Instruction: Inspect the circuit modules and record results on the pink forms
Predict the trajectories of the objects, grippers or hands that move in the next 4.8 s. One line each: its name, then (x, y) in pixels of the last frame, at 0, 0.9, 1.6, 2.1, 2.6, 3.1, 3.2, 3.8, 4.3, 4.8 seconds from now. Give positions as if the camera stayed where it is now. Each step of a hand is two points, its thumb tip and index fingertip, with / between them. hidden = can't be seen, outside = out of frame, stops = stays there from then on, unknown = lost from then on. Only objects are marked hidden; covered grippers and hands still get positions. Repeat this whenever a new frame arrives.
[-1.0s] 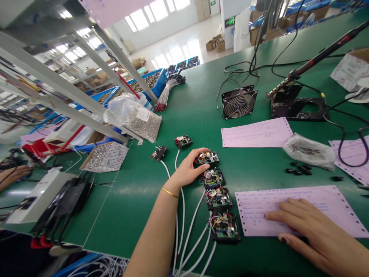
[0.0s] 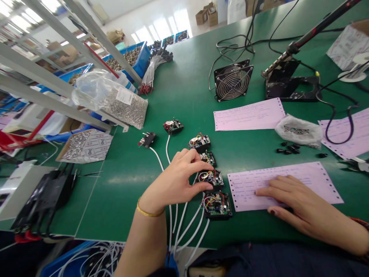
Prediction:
left hand: (212, 187)/(213, 172) (197, 155)/(193, 141) (200, 150)/(201, 139) (197, 150)/(199, 143) (202, 157)/(206, 156) (212, 178)/(215, 175) (212, 177)/(215, 173) (218, 202)/(223, 204) (212, 193)/(220, 198) (186, 142)/(188, 141)
right hand: (270, 209)/(256, 195) (270, 208)/(257, 195) (269, 209)/(255, 195) (269, 207)/(254, 193) (269, 206)/(255, 194) (270, 207)/(256, 194) (270, 206)/(257, 195) (267, 207)/(255, 195) (269, 212)/(255, 193) (277, 211)/(265, 196)

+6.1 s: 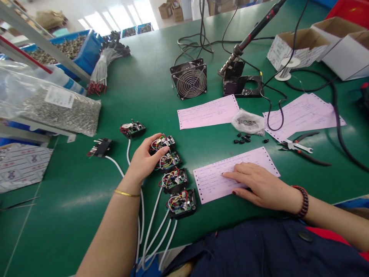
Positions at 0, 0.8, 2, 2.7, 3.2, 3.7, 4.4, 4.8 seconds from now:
black circuit module with white cable: (163, 144) (165, 152) (165, 151) (165, 150) (164, 146) (158, 144) stops
black circuit module with white cable: (169, 161) (169, 161) (169, 161) (169, 161) (169, 161) (169, 161) (164, 166) (166, 168)
left hand: (168, 147)/(161, 136) (170, 160)/(163, 143) (170, 159)/(165, 147) (170, 159)/(163, 145) (167, 153)/(164, 144) (162, 159)/(162, 148) (156, 182)/(165, 171) (158, 183)/(167, 171)
right hand: (232, 190)/(222, 176) (239, 193)/(225, 178) (242, 195)/(228, 179) (241, 194)/(226, 179) (239, 193)/(225, 176) (242, 192)/(226, 177) (246, 197)/(231, 180) (247, 196)/(230, 179)

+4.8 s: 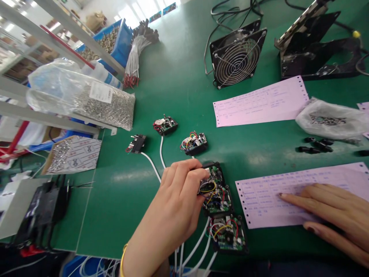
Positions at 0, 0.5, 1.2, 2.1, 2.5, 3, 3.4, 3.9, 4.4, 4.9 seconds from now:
black circuit module with white cable: (209, 178) (209, 177) (208, 169) (207, 165) stops
black circuit module with white cable: (218, 200) (218, 200) (218, 200) (219, 204) (220, 203) (220, 199) (222, 194) (216, 192) stops
black circuit module with white cable: (229, 233) (229, 233) (229, 233) (229, 233) (229, 233) (229, 233) (229, 233) (229, 233) (240, 247) (242, 251)
left hand: (196, 190)/(207, 179) (198, 189)/(208, 174) (207, 193)/(215, 183) (205, 214)/(216, 211) (206, 214)/(218, 207) (215, 213)/(220, 203) (220, 209)/(221, 202) (227, 255)/(228, 225) (232, 251)/(235, 239) (237, 256)/(235, 240)
right hand: (313, 225)/(289, 198) (314, 223)/(290, 198) (309, 223)/(284, 197) (307, 220)/(282, 196) (308, 220)/(282, 196) (310, 221)/(284, 197) (309, 219)/(283, 197) (306, 215)/(282, 194) stops

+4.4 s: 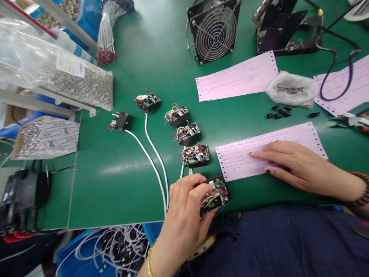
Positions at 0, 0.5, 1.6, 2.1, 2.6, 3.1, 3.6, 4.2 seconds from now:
black circuit module with white cable: (214, 193) (215, 195) (209, 175) (208, 175) (207, 174) (211, 178) (213, 186) (209, 180)
left hand: (210, 201)/(212, 189) (213, 203)/(211, 189) (207, 186)/(208, 178) (206, 184)/(206, 175) (190, 179)/(189, 167) (209, 190)/(201, 175) (215, 197)/(203, 181) (211, 192)/(199, 176)
right hand: (267, 168)/(251, 157) (267, 168)/(251, 156) (260, 171)/(248, 156) (266, 170)/(256, 154) (269, 163)/(256, 154) (272, 163)/(257, 153) stops

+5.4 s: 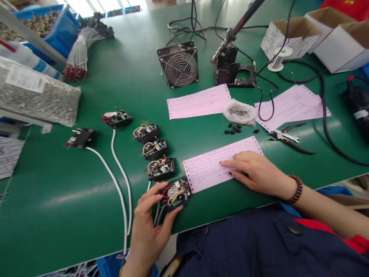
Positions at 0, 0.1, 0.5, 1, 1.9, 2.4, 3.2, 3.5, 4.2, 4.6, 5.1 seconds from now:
black circuit module with white cable: (161, 168) (161, 168) (161, 168) (161, 168) (161, 168) (161, 168) (161, 168) (161, 168) (166, 175) (172, 185) (171, 192)
black circuit module with white cable: (176, 192) (176, 192) (178, 195) (185, 214) (180, 200) (180, 205) (183, 204) (176, 207) stops
left hand: (175, 204)/(162, 197) (176, 204)/(163, 196) (178, 207)/(172, 198) (192, 226)/(183, 203) (180, 212)/(179, 196) (181, 221)/(192, 209) (181, 217)/(183, 200) (154, 198)/(152, 183) (168, 185)/(158, 169) (162, 201)/(170, 195) (163, 205)/(185, 197)

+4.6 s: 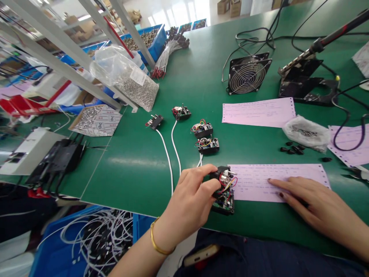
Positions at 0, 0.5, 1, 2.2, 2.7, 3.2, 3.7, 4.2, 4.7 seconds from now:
black circuit module with white cable: (208, 145) (208, 145) (208, 145) (208, 145) (207, 148) (210, 148) (219, 169) (218, 172) (212, 158)
black circuit module with white cable: (223, 180) (224, 186) (226, 193) (211, 170) stops
left hand: (207, 190)/(218, 188) (210, 194)/(234, 196) (223, 205)/(231, 209) (208, 179)/(209, 162) (210, 153)/(202, 143) (209, 158)/(202, 144) (209, 180)/(227, 178) (209, 184)/(223, 184) (206, 147)/(199, 142)

